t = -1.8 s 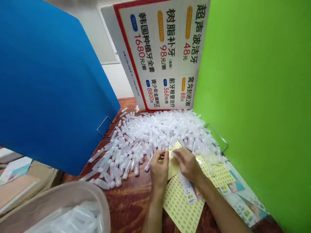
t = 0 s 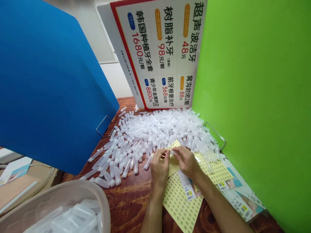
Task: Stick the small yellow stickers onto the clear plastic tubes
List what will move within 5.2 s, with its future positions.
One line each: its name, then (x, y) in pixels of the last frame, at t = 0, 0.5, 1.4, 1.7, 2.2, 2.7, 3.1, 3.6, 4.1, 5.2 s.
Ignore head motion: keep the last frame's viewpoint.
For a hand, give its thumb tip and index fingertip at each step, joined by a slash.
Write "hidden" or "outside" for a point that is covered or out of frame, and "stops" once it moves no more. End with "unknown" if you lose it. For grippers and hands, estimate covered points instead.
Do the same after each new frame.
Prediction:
clear plastic tube: hidden hidden hidden hidden hidden (143, 161) (181, 146) (180, 148) (180, 145) (178, 147)
left hand: (168, 151)/(169, 152) (170, 152)/(172, 152) (175, 153)/(176, 150) (173, 153)/(175, 152) unknown
right hand: (176, 153)/(171, 152) (176, 152)/(172, 151) (178, 152)/(176, 149) (177, 152)/(178, 148) (131, 169)/(133, 167) (146, 160)/(143, 158) (179, 141)/(180, 142) (178, 151)/(179, 154) (181, 147)/(177, 140) (179, 149)/(174, 145)

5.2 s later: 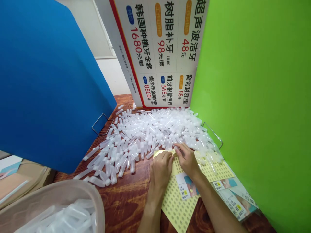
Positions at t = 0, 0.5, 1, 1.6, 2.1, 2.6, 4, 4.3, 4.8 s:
clear plastic tube: (176, 147) (175, 148) (177, 148) (176, 148) (176, 148) (173, 150) (171, 151) stops
left hand: (171, 155)/(174, 156) (170, 156)/(173, 157) (172, 156)/(173, 157) (170, 155)/(173, 158) (169, 153)/(171, 156) (166, 151)/(167, 152) stops
right hand: (177, 149)/(172, 145) (176, 151)/(171, 146) (176, 150)/(174, 145) (177, 150)/(173, 145) (177, 150)/(173, 146) (175, 152)/(170, 149) stops

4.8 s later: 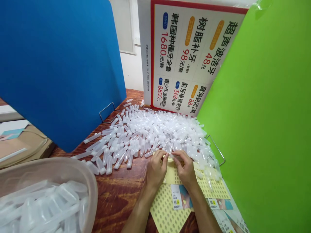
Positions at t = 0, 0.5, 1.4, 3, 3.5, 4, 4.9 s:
yellow sticker sheet: (171, 173) (171, 173) (171, 173) hidden hidden (170, 169) (170, 162)
right hand: (175, 157)/(171, 155) (175, 157)/(171, 154) (175, 157)/(173, 154) (89, 178)/(85, 176) unknown

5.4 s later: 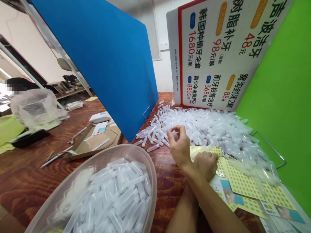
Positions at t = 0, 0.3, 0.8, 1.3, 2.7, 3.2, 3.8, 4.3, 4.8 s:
clear plastic tube: hidden hidden (230, 147) (216, 148) (227, 153) (228, 151) (230, 153) (231, 152) (228, 150)
left hand: (215, 160)/(216, 162) (212, 156)/(215, 157) (212, 160)/(209, 149) (211, 157)/(208, 146) (208, 151)/(210, 151) (206, 152)/(208, 152) (209, 151)/(208, 151) (206, 148)/(208, 151) (205, 148)/(206, 150)
right hand: (165, 134)/(166, 131) (155, 150)/(149, 148) (225, 143)/(222, 142) (214, 147)/(213, 143) (215, 149)/(213, 147) (218, 147)/(218, 145) (217, 147)/(218, 148) (219, 146)/(218, 147) (222, 145)/(221, 141)

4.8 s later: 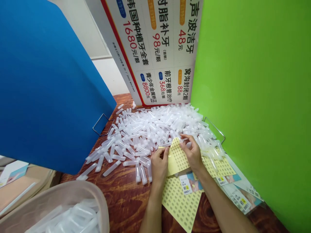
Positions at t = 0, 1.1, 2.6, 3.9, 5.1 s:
yellow sticker sheet: (175, 159) (180, 164) stops
clear plastic tube: (187, 144) (183, 149) (182, 149) (180, 146) (180, 146)
left hand: (168, 148)/(171, 149) (176, 152)/(178, 155) (175, 150)/(177, 151) (174, 149)/(175, 150) (175, 150)/(176, 149)
right hand: (180, 141)/(180, 137) (187, 139)/(181, 142) (186, 138)/(185, 144) (184, 142)/(183, 142) (183, 142)/(182, 143)

